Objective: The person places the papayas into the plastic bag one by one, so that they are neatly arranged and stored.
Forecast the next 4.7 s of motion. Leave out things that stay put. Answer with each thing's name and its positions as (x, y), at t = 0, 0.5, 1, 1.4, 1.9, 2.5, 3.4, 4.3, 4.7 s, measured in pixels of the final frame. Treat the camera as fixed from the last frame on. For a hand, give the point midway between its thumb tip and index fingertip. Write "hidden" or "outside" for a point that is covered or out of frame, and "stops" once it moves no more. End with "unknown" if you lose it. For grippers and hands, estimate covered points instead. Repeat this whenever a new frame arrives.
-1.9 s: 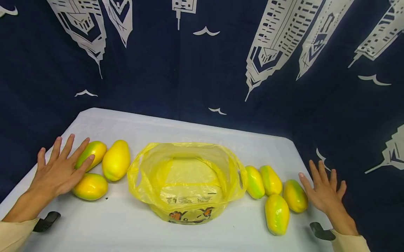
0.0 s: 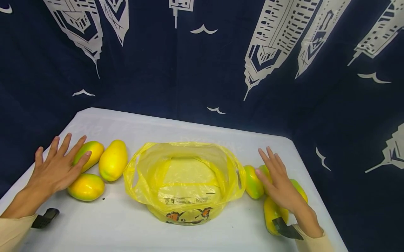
yellow papaya with green stripe: (88, 155) (88, 155) (88, 155) (88, 155) (87, 155) (85, 153) (111, 136) (171, 156) (196, 165)
left hand: (91, 144) (90, 144) (93, 147) (95, 149) (97, 151) (95, 148) (120, 132) (180, 153) (206, 164)
right hand: (262, 160) (242, 164) (235, 167) stops

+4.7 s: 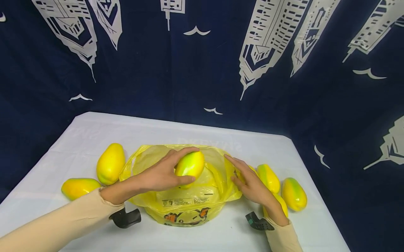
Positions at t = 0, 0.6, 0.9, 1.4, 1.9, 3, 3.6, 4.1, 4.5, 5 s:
yellow papaya with green stripe: (190, 167) (203, 179) (207, 181) (209, 183) (210, 184) (208, 186) stops
left hand: (201, 165) (214, 175) (216, 177) (217, 177) (218, 179) (218, 177) (221, 157) (195, 128) (136, 113) (120, 141)

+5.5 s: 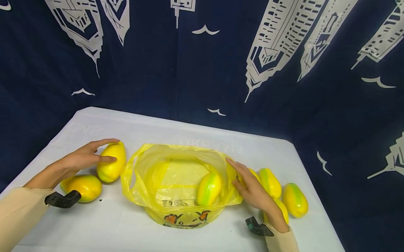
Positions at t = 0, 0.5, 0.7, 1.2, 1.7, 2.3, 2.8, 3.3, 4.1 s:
large yellow papaya: (112, 162) (112, 161) (112, 161) (112, 161) (112, 156) (114, 149) (117, 141) (128, 135) (158, 153)
left hand: (122, 150) (123, 150) (124, 150) (123, 150) (122, 145) (123, 138) (127, 131) (138, 125) (169, 146)

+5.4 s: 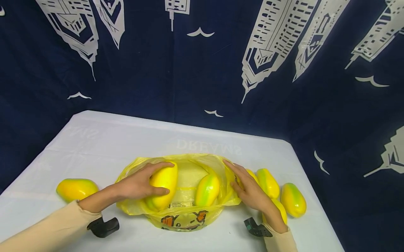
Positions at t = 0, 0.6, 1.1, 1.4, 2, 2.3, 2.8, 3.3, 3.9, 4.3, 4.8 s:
left hand: (177, 178) (175, 180) (175, 180) (173, 180) (177, 187) (171, 184) (127, 183) (96, 177) (84, 184) (88, 185) (92, 184)

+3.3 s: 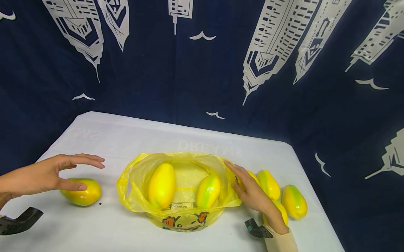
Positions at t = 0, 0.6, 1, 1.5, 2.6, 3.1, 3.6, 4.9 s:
orange-yellow papaya: (81, 192) (81, 192) (83, 190) (87, 189) (101, 160) (127, 152) (166, 160) (190, 168)
left hand: (100, 176) (87, 183) (91, 184) (95, 183) (106, 153) (135, 150) (177, 157) (202, 165)

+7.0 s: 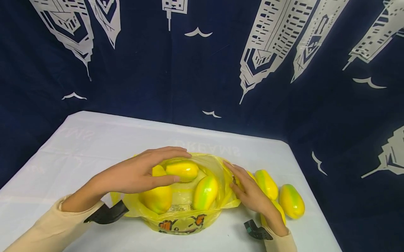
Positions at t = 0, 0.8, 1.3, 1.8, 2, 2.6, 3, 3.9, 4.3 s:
yellow papaya with green stripe: (250, 176) (250, 176) (250, 176) (250, 176) (250, 176) (250, 176) (250, 176) (255, 190) (254, 185)
left hand: (189, 168) (123, 163) (132, 172) (134, 170) stops
right hand: (232, 173) (233, 173) (233, 173) (248, 168) (257, 168) (253, 175) (249, 179) (248, 183) (252, 178)

